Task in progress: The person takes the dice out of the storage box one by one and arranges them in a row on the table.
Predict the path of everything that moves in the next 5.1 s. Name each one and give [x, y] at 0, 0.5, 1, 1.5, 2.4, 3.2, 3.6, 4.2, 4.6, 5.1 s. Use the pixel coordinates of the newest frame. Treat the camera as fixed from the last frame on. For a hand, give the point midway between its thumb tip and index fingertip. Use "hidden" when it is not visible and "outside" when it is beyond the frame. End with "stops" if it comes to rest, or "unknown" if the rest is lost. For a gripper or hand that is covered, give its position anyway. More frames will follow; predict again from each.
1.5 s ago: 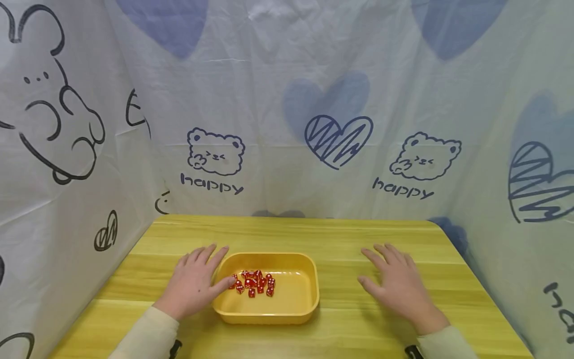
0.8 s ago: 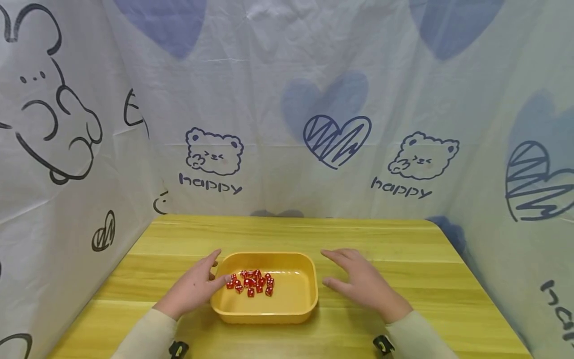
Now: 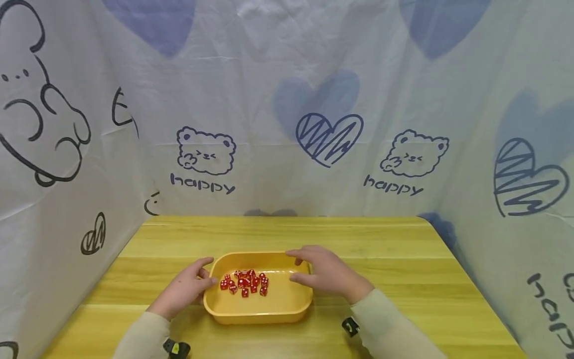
red die with white dots: [264, 292] [264, 292] [264, 292] [264, 292] [264, 293] [262, 284] [264, 278] [276, 265] [288, 260] [301, 257]
right hand: [285, 261] [269, 270] [262, 277] [262, 285] [263, 289] [260, 280] [262, 273] [274, 262] [285, 257] [297, 253]

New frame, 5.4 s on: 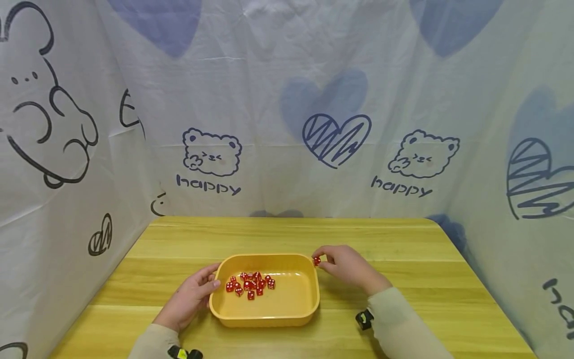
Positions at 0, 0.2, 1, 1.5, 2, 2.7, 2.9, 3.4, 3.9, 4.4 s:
red die with white dots: [317, 260] [320, 262] [328, 275] [329, 281] stops
right hand: [312, 257] [315, 258] [323, 269] [324, 276] [325, 278] [324, 277] [323, 276] [321, 268] [317, 262] [310, 258]

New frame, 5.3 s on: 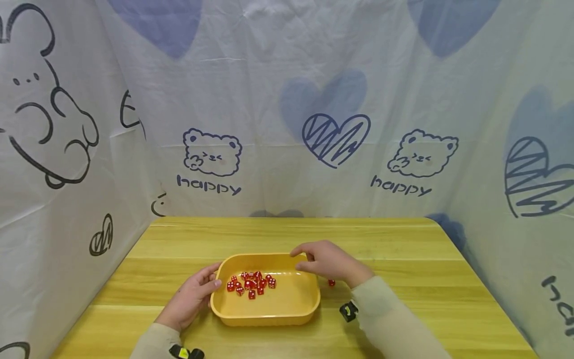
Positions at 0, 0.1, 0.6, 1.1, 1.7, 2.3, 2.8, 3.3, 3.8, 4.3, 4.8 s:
red die with white dots: [272, 284] [272, 284] [272, 284] [272, 284] [272, 284] [275, 285] [274, 285] [272, 279] [275, 273] [286, 264] [302, 261]
right hand: [290, 258] [288, 258] [275, 265] [271, 270] [270, 276] [272, 283] [273, 282] [269, 277] [272, 270] [281, 263] [297, 257]

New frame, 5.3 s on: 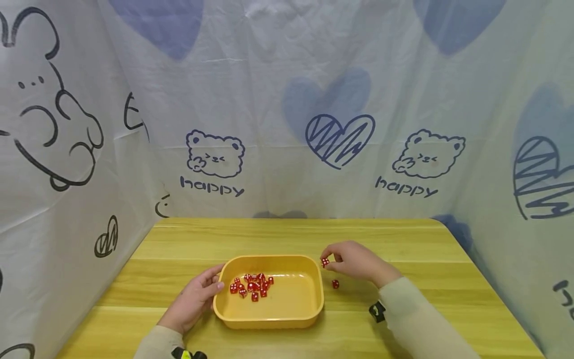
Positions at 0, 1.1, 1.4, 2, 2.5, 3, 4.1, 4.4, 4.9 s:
red die with white dots: [325, 262] [342, 278] [342, 280] stops
right hand: [319, 259] [335, 274] [336, 277] [335, 279] [335, 279] [333, 274] [313, 261] [303, 262] [282, 269]

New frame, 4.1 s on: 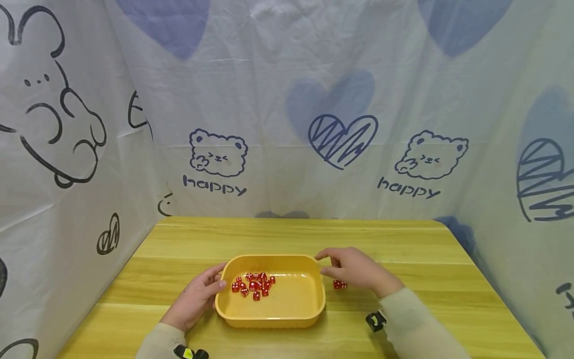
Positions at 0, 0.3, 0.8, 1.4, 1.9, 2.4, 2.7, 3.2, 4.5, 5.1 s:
red die with white dots: [265, 292] [265, 292] [265, 292] [265, 292] [265, 292] [265, 292] [265, 292] [265, 292] [267, 285] [283, 276]
right hand: [314, 261] [305, 263] [283, 269] [270, 276] [265, 280] [264, 284] [263, 285] [264, 288] [264, 281] [279, 272]

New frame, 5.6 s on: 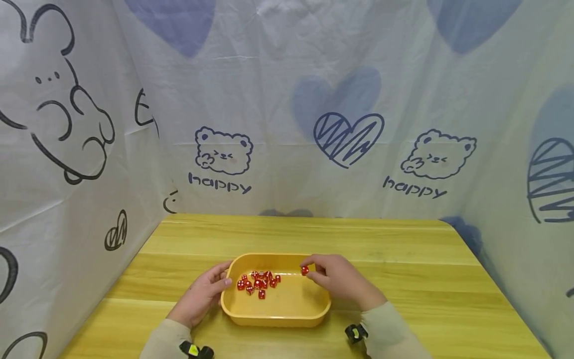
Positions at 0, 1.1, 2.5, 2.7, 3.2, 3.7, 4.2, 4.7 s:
red die with white dots: [305, 270] [352, 272] [353, 282] [353, 282] [352, 282] hidden hidden hidden
right hand: [300, 266] [346, 266] [346, 276] [345, 276] [344, 273] [340, 269] [335, 269] [322, 269]

